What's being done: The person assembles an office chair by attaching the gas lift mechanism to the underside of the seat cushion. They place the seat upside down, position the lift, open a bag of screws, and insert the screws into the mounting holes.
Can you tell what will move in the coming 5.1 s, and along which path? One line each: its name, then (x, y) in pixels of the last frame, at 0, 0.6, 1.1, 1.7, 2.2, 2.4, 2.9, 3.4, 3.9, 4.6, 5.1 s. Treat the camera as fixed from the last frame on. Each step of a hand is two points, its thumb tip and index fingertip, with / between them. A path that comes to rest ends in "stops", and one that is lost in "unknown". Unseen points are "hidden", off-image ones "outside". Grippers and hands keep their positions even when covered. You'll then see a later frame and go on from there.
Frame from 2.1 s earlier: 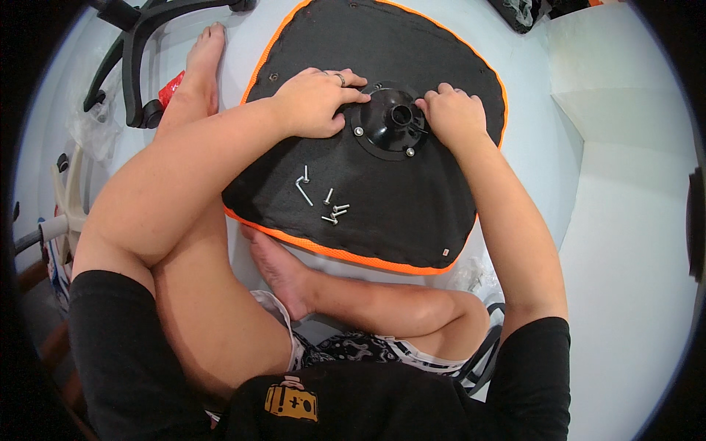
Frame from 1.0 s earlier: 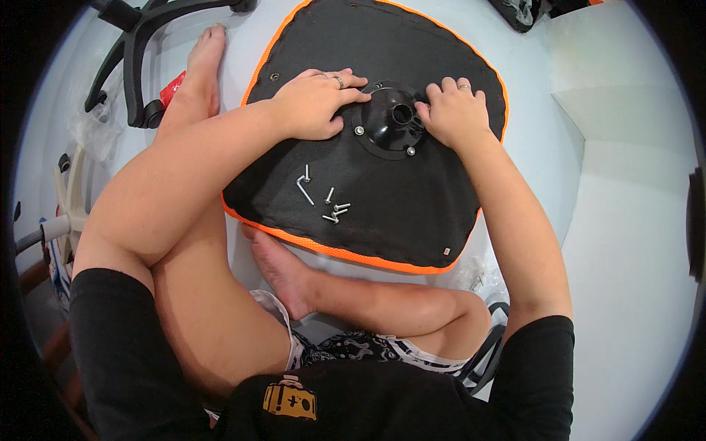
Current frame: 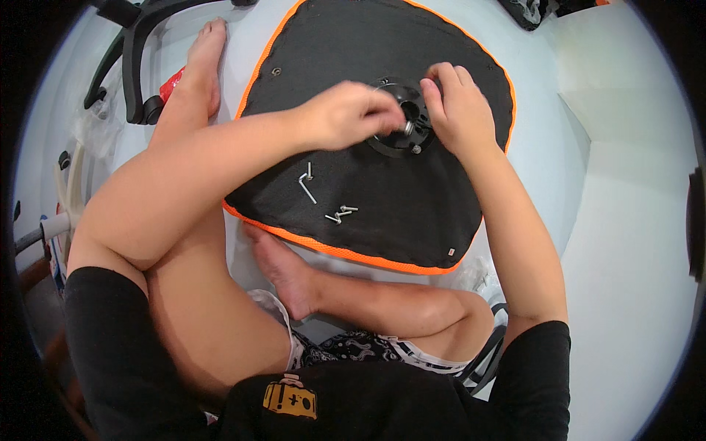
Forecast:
silver screw: (407, 128) (388, 78) (383, 82) (383, 82) (384, 81) (384, 80) (384, 81) (384, 80) hidden hidden hidden
left hand: (390, 129)/(391, 127) (348, 102)/(371, 86) (348, 105)/(369, 88) (351, 105)/(370, 87) (350, 105)/(370, 86) (349, 105)/(370, 87) (348, 104)/(371, 87) (348, 107)/(371, 87) (348, 107)/(371, 86) (344, 115)/(368, 91) (345, 121)/(365, 95)
right hand: (421, 92)/(425, 77) (395, 77)/(391, 67) (390, 79)/(386, 73) (391, 79)/(389, 76) (394, 83)/(384, 78) (396, 80)/(386, 76) (393, 79)/(393, 77) (394, 83)/(391, 79) (395, 81)/(389, 78) (380, 86)/(391, 85) (381, 85)/(387, 83)

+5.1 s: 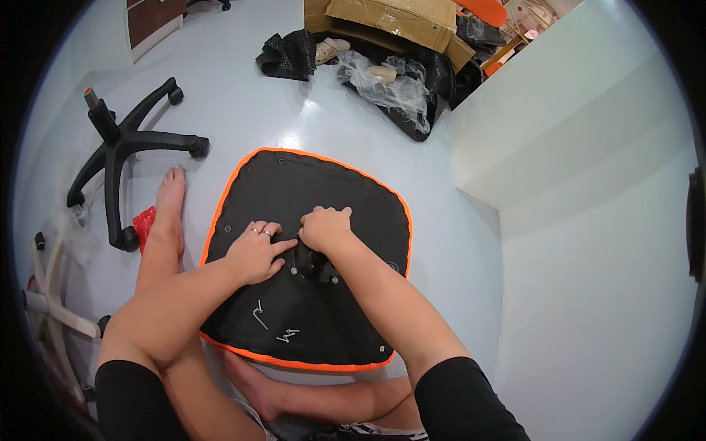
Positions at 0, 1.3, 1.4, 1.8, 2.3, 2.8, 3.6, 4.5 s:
left hand: (280, 264)/(293, 243) (281, 265)/(294, 243) (281, 265)/(295, 242) (282, 263)/(296, 242) (283, 263)/(296, 241) (239, 213)/(242, 192) (229, 215)/(219, 191) (233, 209)/(222, 186)

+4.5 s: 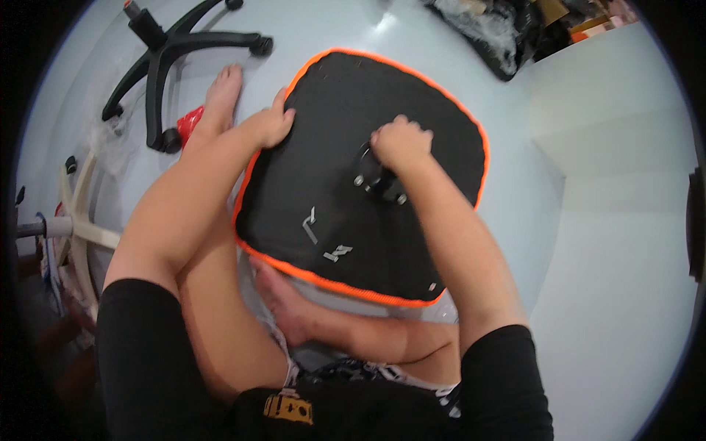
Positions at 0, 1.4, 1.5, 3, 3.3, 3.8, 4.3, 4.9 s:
silver Allen key: (309, 230) (428, 209) (433, 207) (440, 194) (438, 194) stops
left hand: (289, 110)/(278, 87) (345, 182)/(338, 176) (366, 201)/(366, 193) (404, 200)/(408, 194) (408, 203)/(414, 196) (401, 204)/(410, 196) (408, 206)/(411, 196) (408, 201)/(411, 192)
right hand: (375, 138)/(385, 134) (428, 208)/(425, 204) (433, 205)/(432, 200) (439, 195)/(434, 190) (436, 196)/(432, 191) stops

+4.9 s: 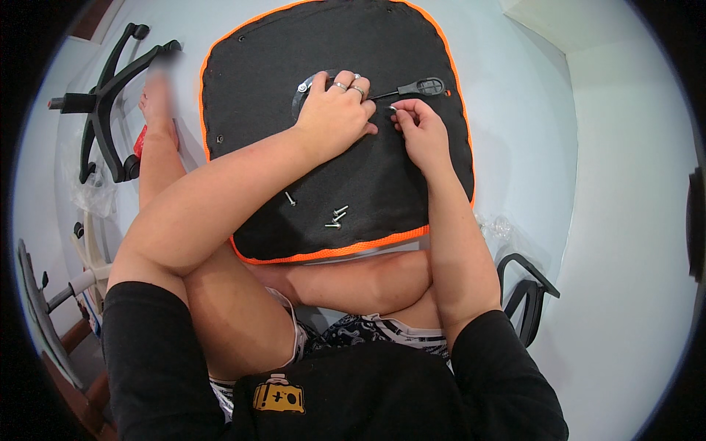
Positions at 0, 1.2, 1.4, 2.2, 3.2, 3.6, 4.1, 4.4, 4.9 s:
silver Allen key: (394, 109) (376, 124) (376, 124) (375, 126) (360, 133) (357, 123) (357, 122) (393, 120) (404, 127)
left hand: (364, 125)/(364, 113) (327, 127)/(345, 86) (325, 134)/(344, 77) (322, 138)/(319, 78) unknown
right hand: (398, 111)/(392, 109) (382, 122)/(377, 120) (384, 122)/(379, 121) (379, 129)/(379, 127) (360, 138)/(369, 125) (366, 129)/(369, 122) (365, 129)/(369, 121) (391, 120)/(396, 116) (394, 121)/(389, 113)

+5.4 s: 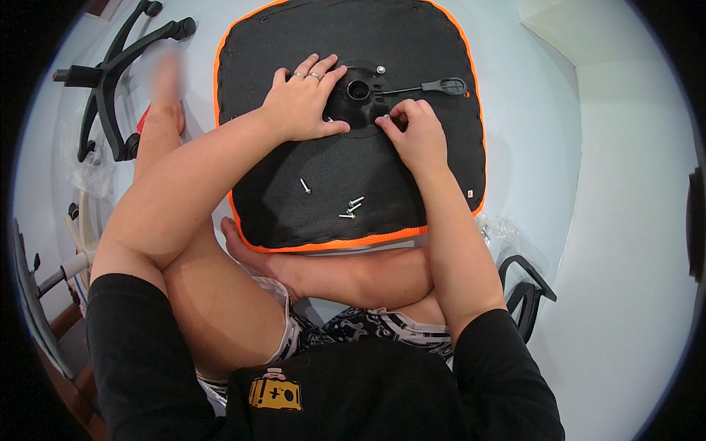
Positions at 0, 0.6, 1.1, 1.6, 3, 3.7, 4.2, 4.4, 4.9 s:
right hand: (386, 120)/(394, 116) (387, 121)/(396, 116) (386, 119)/(395, 114) (387, 121)/(395, 117) (388, 115)/(392, 111) (385, 68)/(400, 66) (384, 70)/(399, 67) (387, 63)/(401, 62) (386, 69)/(401, 68)

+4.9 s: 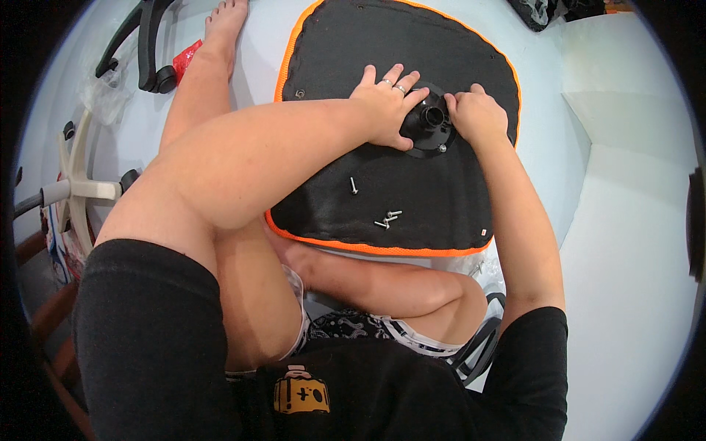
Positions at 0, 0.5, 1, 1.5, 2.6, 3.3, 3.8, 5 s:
right hand: (448, 99)/(458, 103) (448, 98)/(454, 100) (448, 98)/(455, 100) (444, 104)/(454, 104) (443, 102)/(452, 107) (444, 100)/(452, 109) (448, 106)/(455, 109) (431, 99)/(435, 95)

